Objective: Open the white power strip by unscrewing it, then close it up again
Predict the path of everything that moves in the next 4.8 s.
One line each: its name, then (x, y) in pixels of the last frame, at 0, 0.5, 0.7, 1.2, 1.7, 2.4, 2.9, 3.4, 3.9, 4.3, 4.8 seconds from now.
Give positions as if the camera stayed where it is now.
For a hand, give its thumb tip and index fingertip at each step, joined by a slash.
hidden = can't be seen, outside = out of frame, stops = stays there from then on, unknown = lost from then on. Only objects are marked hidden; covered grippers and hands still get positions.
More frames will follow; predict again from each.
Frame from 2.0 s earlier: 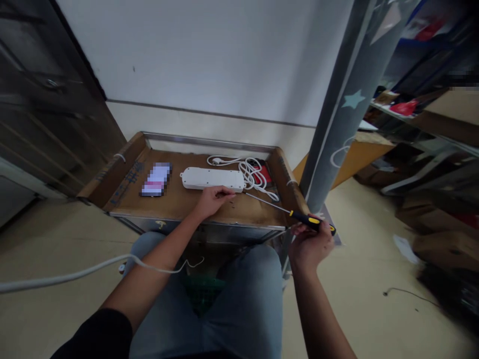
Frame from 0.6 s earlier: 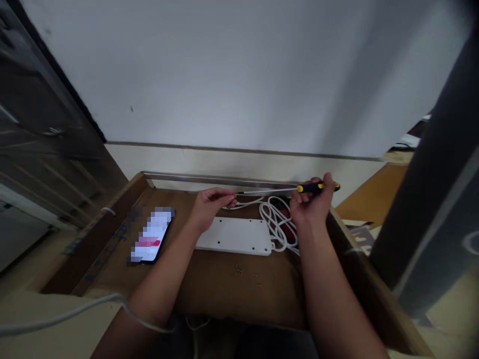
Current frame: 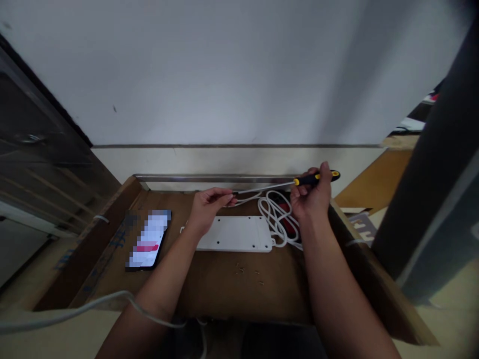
black and yellow screwdriver: (301, 181) (295, 184) (297, 183) (310, 184) (312, 189) (305, 198) (292, 197) (293, 201) (293, 203) (293, 199) (264, 190)
small metal screw: (234, 193) (236, 196) (237, 200) (250, 216) (261, 239) (266, 238) (276, 235) hidden hidden hidden hidden
left hand: (233, 194)/(231, 193) (236, 200)/(233, 191) (240, 203)/(236, 191) (250, 252)/(249, 217) (254, 253)/(261, 223) (267, 249)/(263, 239) (269, 238)/(264, 238) (273, 239)/(269, 236) (261, 251)/(266, 228) (261, 248)/(266, 226) (251, 238)/(256, 218)
right hand: (325, 157)/(313, 175) (307, 162)/(303, 179) (310, 163)/(305, 179) (330, 156)/(317, 175) (322, 157)/(315, 178) (313, 176)/(304, 183) (310, 185)/(291, 175) (303, 190)/(292, 172) (297, 189)/(290, 175) (298, 190)/(303, 170) (272, 168)/(265, 155)

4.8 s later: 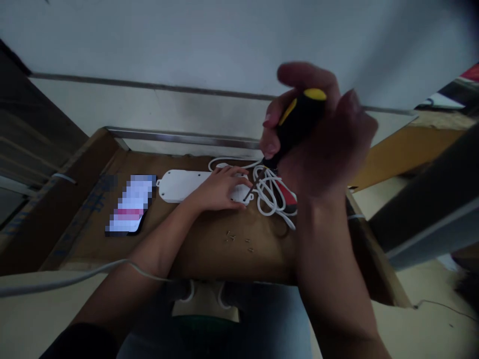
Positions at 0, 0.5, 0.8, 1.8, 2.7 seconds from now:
black and yellow screwdriver: (281, 142) (281, 155) (288, 151) (301, 159) (303, 152)
left hand: (244, 207)/(250, 187) (247, 208)/(254, 190) (251, 210)/(255, 190) (254, 211)/(261, 191) (254, 211)/(260, 191)
right hand: (310, 96)/(293, 81) (309, 115)/(312, 105) (321, 110)/(309, 99) (332, 100)/(345, 105) (319, 99)/(324, 103)

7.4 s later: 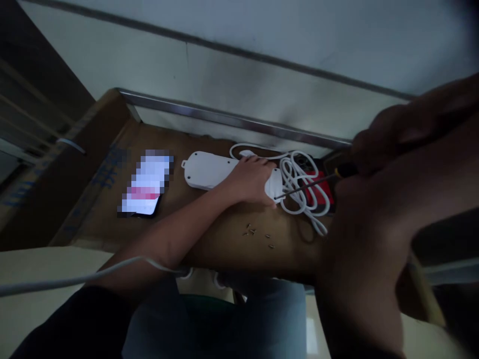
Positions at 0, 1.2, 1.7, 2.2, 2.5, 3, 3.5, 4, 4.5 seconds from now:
black and yellow screwdriver: hidden (342, 164) (380, 150) (352, 168) (350, 168) (351, 157) (345, 158) (334, 163) (353, 163)

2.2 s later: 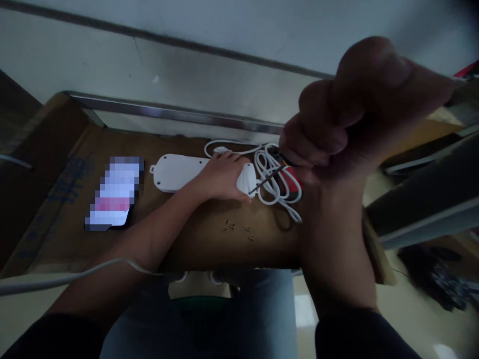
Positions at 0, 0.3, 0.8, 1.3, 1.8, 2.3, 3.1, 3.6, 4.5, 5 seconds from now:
black and yellow screwdriver: (292, 160) (293, 159) (293, 149) (293, 149) (289, 155) (297, 154) (307, 141) (351, 158) (301, 163) (295, 164)
left hand: (249, 202)/(250, 165) (249, 199)/(256, 160) (247, 196)/(256, 162) (247, 196)/(257, 162) (246, 198)/(258, 163) (249, 197)/(257, 163) (250, 199)/(259, 164) (245, 199)/(261, 166) (241, 192)/(259, 169) (242, 171)/(253, 165)

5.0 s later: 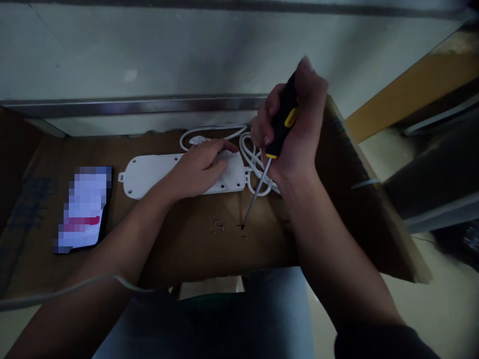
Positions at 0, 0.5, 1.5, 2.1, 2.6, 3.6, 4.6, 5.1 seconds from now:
black and yellow screwdriver: (275, 144) (305, 130) (339, 120) (342, 114) (344, 109) (345, 103) (341, 104) (338, 104)
small metal screw: (242, 227) (243, 218) (236, 204) (235, 202) (237, 188) (236, 155) stops
left hand: (221, 162)/(236, 153) (238, 198)/(248, 198) (250, 216)/(235, 216) (252, 212)/(234, 210) (254, 192)/(235, 194) (243, 194)/(229, 152) (243, 198)/(234, 155) (243, 197)/(233, 157)
right hand: (328, 22)/(273, 117) outside/(318, 95) outside/(364, 81) unknown

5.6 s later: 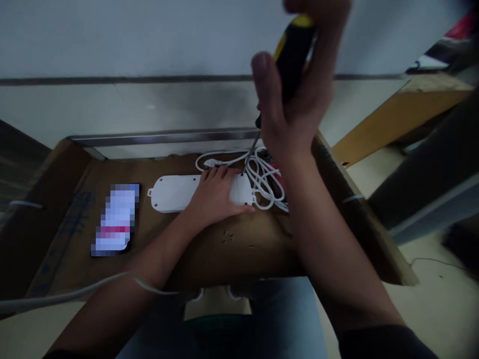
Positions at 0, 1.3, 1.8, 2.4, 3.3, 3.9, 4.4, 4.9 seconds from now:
black and yellow screwdriver: (272, 102) (278, 98) (273, 100) (266, 105) (272, 117) (265, 117) (265, 111) (274, 117)
left hand: (252, 211)/(240, 174) (251, 151)/(245, 155) (253, 150)/(245, 154) (254, 152)/(252, 155) (261, 160)/(251, 159) (262, 157)/(249, 159) (257, 154)/(249, 158) (258, 186)/(251, 164)
right hand: (252, 58)/(274, 15) (269, 44)/(295, 44) (259, 53)/(300, 49) (288, 48)/(274, 32) (246, 70)/(253, 63) (273, 58)/(301, 49) (303, 52)/(272, 49) (254, 75)/(258, 40)

